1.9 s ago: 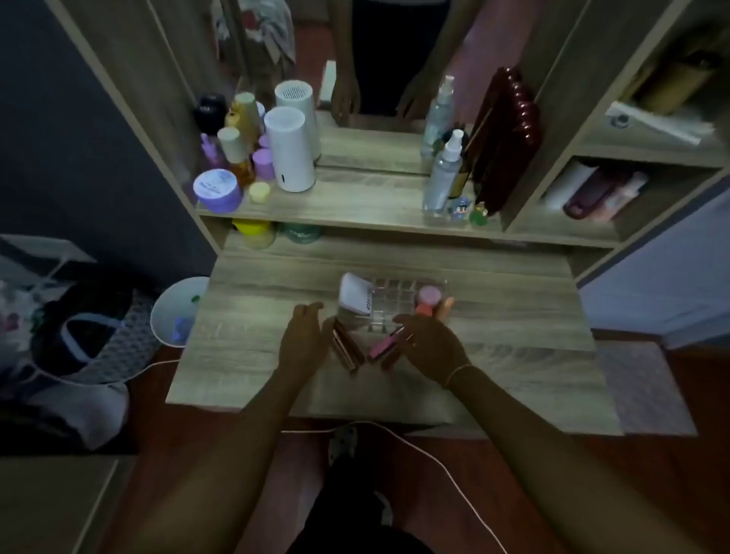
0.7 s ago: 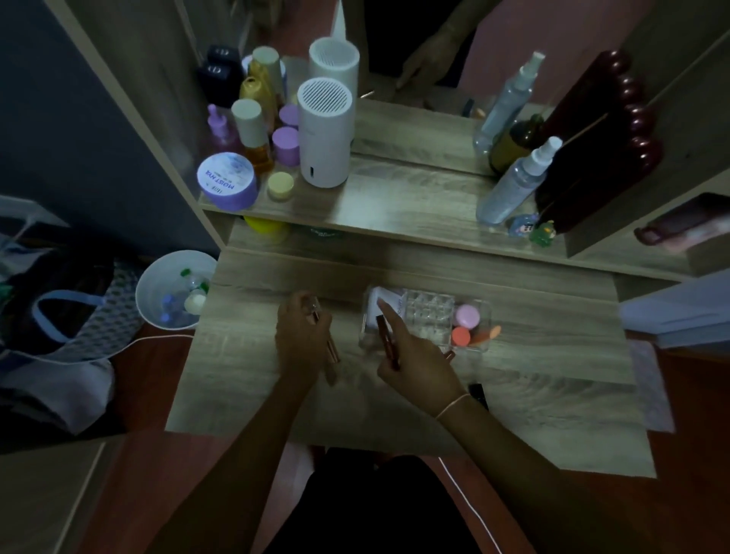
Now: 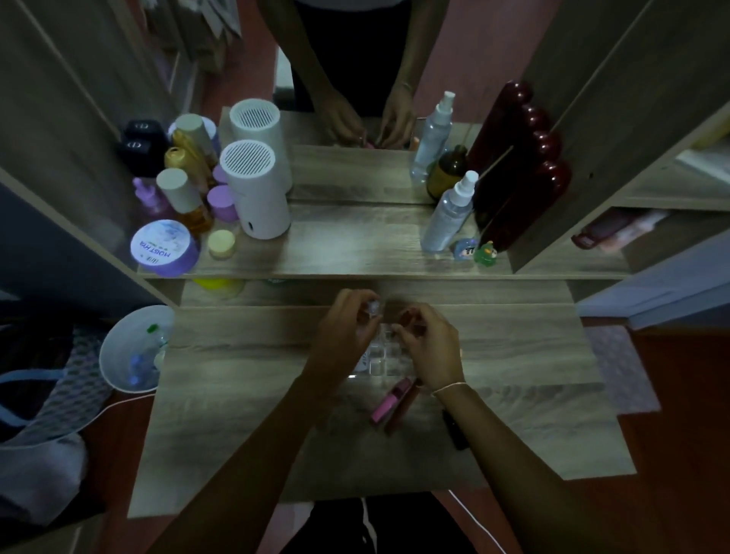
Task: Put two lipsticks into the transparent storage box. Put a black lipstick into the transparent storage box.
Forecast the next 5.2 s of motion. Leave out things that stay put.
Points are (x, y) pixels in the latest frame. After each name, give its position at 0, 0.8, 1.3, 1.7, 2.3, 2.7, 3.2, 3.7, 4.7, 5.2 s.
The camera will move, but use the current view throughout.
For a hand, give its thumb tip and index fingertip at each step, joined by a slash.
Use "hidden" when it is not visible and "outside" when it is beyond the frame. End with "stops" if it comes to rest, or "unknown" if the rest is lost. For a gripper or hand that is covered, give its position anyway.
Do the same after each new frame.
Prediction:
silver-capped lipstick: (373, 313) (379, 329) stops
pink lip gloss tube: (390, 401) (390, 401) (390, 401) (390, 401) (405, 392) (402, 392) (377, 350) stops
black lipstick: (455, 431) (455, 431) (455, 431) (456, 429) (458, 426) (472, 412) (496, 372) (481, 338) (412, 328) (409, 330)
left hand: (378, 319)/(376, 301) (383, 334)/(386, 312) (385, 346)/(374, 300) (387, 385)/(392, 357) (404, 400)/(402, 383) (405, 404)/(401, 382) (386, 357)/(387, 346) (375, 356)/(376, 342) (384, 414)/(384, 393) (382, 422)/(380, 388)
right hand: (395, 328)/(402, 318) (396, 340)/(393, 323) (395, 341)/(399, 320) (421, 373)/(426, 353) (443, 436)/(464, 406) (461, 420)/(470, 392) (483, 376)/(492, 356) (468, 339)/(486, 318) (414, 339)/(411, 327) (413, 342)/(411, 328)

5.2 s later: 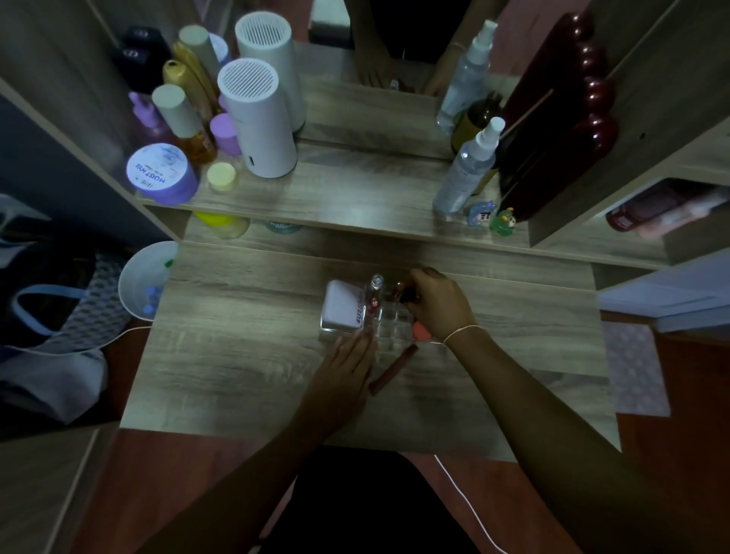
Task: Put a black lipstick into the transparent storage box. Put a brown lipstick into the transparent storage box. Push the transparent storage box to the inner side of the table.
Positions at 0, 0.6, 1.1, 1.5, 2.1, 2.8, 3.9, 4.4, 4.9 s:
transparent storage box: (386, 315) (386, 315) (386, 315) (386, 315) (386, 315) (386, 315) (386, 315) (388, 313) (431, 316)
long brown lipstick: (394, 369) (394, 369) (411, 362) (412, 369) (423, 319) (400, 307) stops
left hand: (367, 380)/(371, 348) (376, 378)/(376, 354) (404, 378)/(416, 356) (413, 381)/(408, 368) (368, 373)/(364, 348) (360, 374)/(361, 347) (323, 363)/(311, 327) (338, 360)/(320, 305) (376, 362)/(369, 306)
right hand: (411, 306)/(411, 291) (428, 295)/(434, 274) (464, 364)/(466, 364) (435, 361)/(432, 358) (413, 313)/(416, 300) (394, 311)/(401, 299) (446, 356)/(460, 334) (420, 363)/(450, 332) (460, 363)/(494, 338)

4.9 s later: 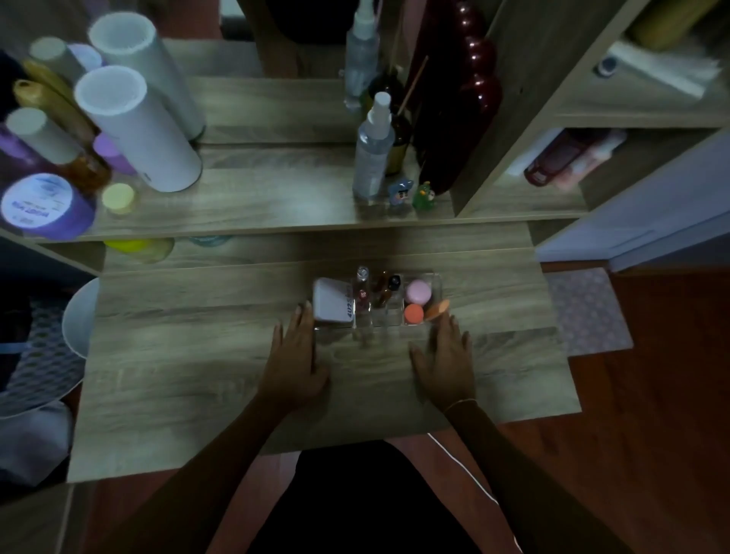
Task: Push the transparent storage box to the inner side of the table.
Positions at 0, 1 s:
transparent storage box: (378, 302) (454, 273)
left hand: (330, 359)/(312, 304) (416, 327)/(397, 278)
right hand: (413, 342)/(443, 311) (483, 310)/(510, 280)

